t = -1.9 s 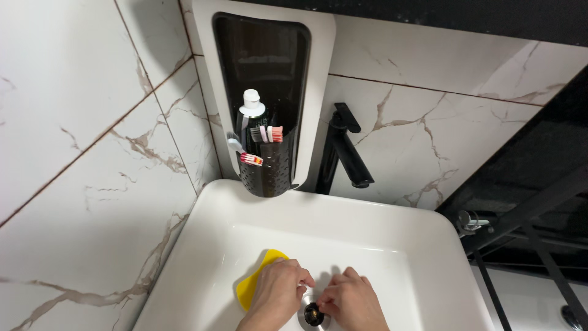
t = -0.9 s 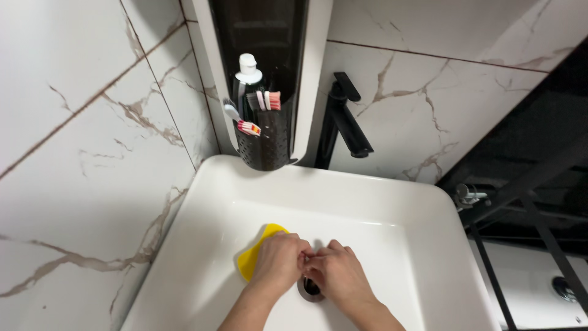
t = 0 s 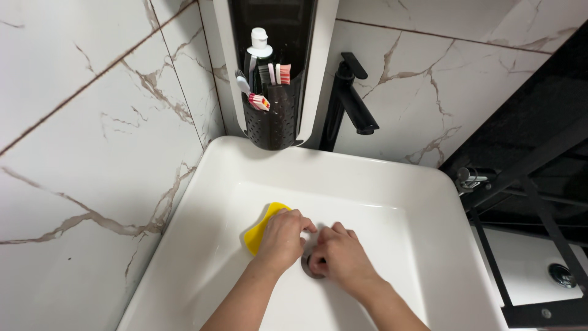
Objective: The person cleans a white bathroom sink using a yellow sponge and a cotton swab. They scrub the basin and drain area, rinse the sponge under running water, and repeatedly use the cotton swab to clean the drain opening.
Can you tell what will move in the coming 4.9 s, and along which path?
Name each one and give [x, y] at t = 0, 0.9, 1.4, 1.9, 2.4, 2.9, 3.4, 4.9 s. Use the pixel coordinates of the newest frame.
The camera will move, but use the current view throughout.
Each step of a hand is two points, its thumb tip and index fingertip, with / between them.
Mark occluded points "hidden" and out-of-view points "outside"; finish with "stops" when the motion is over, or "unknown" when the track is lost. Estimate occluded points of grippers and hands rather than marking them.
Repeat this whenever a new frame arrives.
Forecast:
right hand: [323, 270]/[321, 269] [328, 256]/[330, 252] [329, 263]/[328, 258] [335, 251]/[333, 246] [323, 267]/[318, 263] [318, 269]/[320, 272] [313, 264]/[317, 266] [320, 265]/[318, 273]

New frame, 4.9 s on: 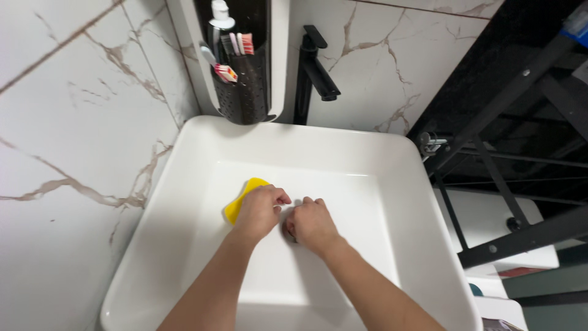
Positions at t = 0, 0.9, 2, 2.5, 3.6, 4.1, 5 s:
right hand: [298, 227]/[297, 235] [290, 228]/[291, 234] [291, 224]/[295, 229] [288, 223]/[292, 227] [293, 224]/[292, 225] [299, 215]/[297, 210] [305, 211]/[308, 217]

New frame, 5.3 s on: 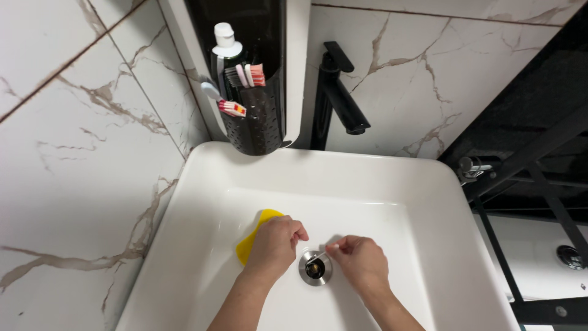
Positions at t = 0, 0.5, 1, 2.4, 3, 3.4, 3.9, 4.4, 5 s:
white cotton swab: [317, 257] [321, 251] [318, 257] [319, 261] [323, 265] [326, 267] [314, 270] [318, 270] [322, 271]
right hand: [327, 252]/[330, 256] [330, 247]/[332, 254] [324, 251]/[327, 248] [325, 258]/[325, 252] [326, 263]/[320, 256] [330, 260]/[331, 252] [321, 276]/[322, 268] [325, 273]/[322, 267] [328, 267]/[328, 260]

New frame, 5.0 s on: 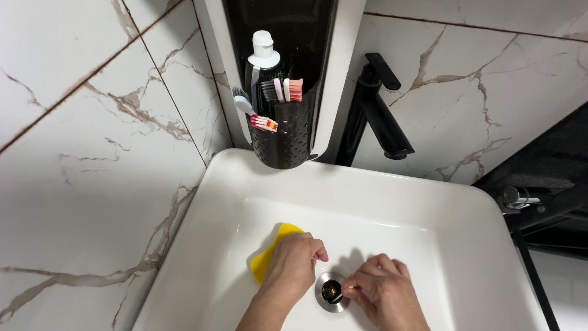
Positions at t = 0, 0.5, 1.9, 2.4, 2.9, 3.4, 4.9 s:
left hand: [309, 259]/[319, 260] [311, 261]/[320, 262] [319, 270]/[326, 267] stops
right hand: [346, 293]/[347, 285] [356, 306]/[348, 296] [350, 309]/[344, 300] [338, 307]/[333, 302] [340, 289]/[340, 285] [347, 299]/[345, 292] [354, 295]/[350, 285]

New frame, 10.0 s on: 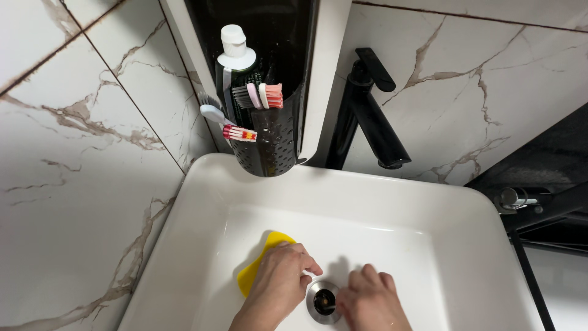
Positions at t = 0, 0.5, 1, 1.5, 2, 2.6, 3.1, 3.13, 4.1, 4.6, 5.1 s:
white cotton swab: [331, 307] [330, 308] [329, 308] [328, 309] [346, 294] [355, 262] [336, 296] [335, 296] hidden hidden hidden
white cotton swab: [309, 274] [307, 271] [307, 273] [323, 245] [346, 202] hidden hidden hidden hidden [321, 261] hidden
black faucet lever handle: [376, 69] [376, 69] [376, 69] [376, 69] [376, 69] [379, 61] [383, 63] [383, 63] [389, 65] stops
left hand: [305, 278]/[316, 275] [305, 277]/[316, 272] [304, 277]/[315, 275] [306, 269]/[316, 268] [357, 205]/[353, 183] [386, 87]/[394, 75] [389, 89]/[385, 93] [390, 87]/[390, 90] [333, 239]/[330, 237] [326, 267]/[322, 266] [328, 277]/[327, 275]
right hand: [344, 307]/[341, 299] [337, 312]/[336, 306] [334, 310]/[334, 307] [346, 316]/[349, 314] [366, 301]/[370, 298] [377, 265]/[378, 264] [342, 291]/[350, 290] [341, 291]/[348, 290] [340, 294]/[341, 290] [345, 295]/[346, 292] [341, 304]/[339, 300]

